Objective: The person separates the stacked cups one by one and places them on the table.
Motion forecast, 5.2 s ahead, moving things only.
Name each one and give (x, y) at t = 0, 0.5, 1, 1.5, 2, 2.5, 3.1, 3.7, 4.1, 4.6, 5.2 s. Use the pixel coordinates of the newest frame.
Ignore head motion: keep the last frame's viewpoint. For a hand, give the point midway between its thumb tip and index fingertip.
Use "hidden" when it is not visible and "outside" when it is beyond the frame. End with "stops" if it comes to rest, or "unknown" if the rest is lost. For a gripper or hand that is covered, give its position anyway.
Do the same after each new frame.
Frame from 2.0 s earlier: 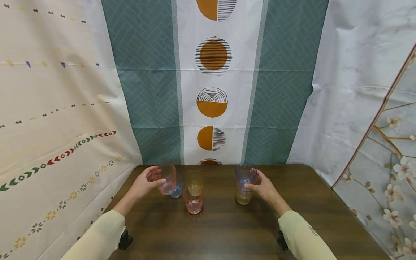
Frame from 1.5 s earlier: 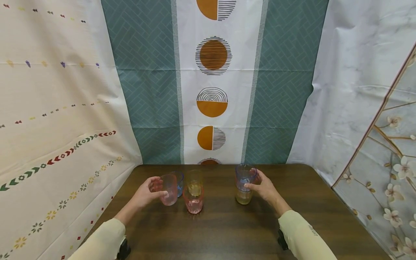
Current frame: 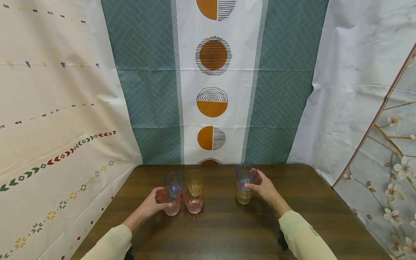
blue translucent cup: (246, 177) (246, 177) (246, 177) (246, 177) (246, 177) (246, 177) (246, 176) (245, 176) (243, 166) (215, 145) (165, 151)
left hand: (165, 197) (162, 194) (164, 176) (192, 162) (222, 160) (237, 168) (244, 173) (243, 171) (238, 159) (208, 139) (158, 145)

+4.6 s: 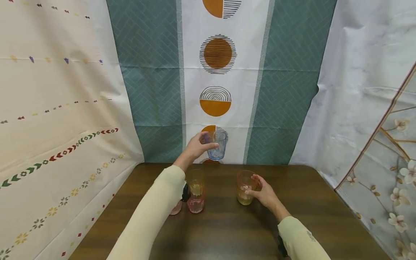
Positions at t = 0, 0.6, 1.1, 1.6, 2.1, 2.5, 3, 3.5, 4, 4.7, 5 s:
blue translucent cup: (218, 145) (167, 150) (156, 162) (154, 173) (154, 178) (154, 180) (156, 182) stops
left hand: (211, 138) (161, 143) (149, 156) (147, 168) (147, 174) (147, 176) (148, 179) (144, 170) (149, 156) (177, 143) (194, 142)

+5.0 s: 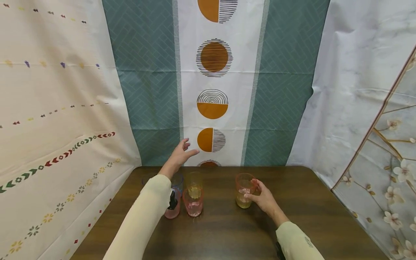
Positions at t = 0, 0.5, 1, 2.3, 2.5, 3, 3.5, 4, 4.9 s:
pink translucent cup: (245, 186) (245, 186) (245, 186) (245, 186) (245, 185) (245, 181) (235, 168) (217, 161) (182, 155)
left hand: (191, 144) (218, 154) (233, 169) (243, 183) (242, 181) (242, 176) (231, 161) (214, 153) (175, 148)

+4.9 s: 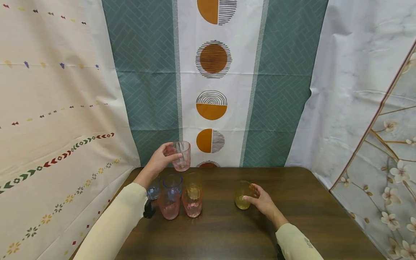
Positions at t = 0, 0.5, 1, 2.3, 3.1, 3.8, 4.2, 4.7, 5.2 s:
pink translucent cup: (181, 156) (160, 163) (143, 178) (145, 202) stops
yellow translucent cup: (244, 195) (244, 195) (244, 195) (244, 195) (243, 196) (239, 195) (228, 200) (227, 199) (222, 200)
left hand: (174, 149) (153, 156) (135, 171) (138, 197) stops

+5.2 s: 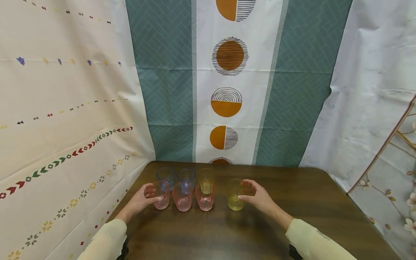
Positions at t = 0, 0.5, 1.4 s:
right hand: (239, 189) (235, 190) (231, 193)

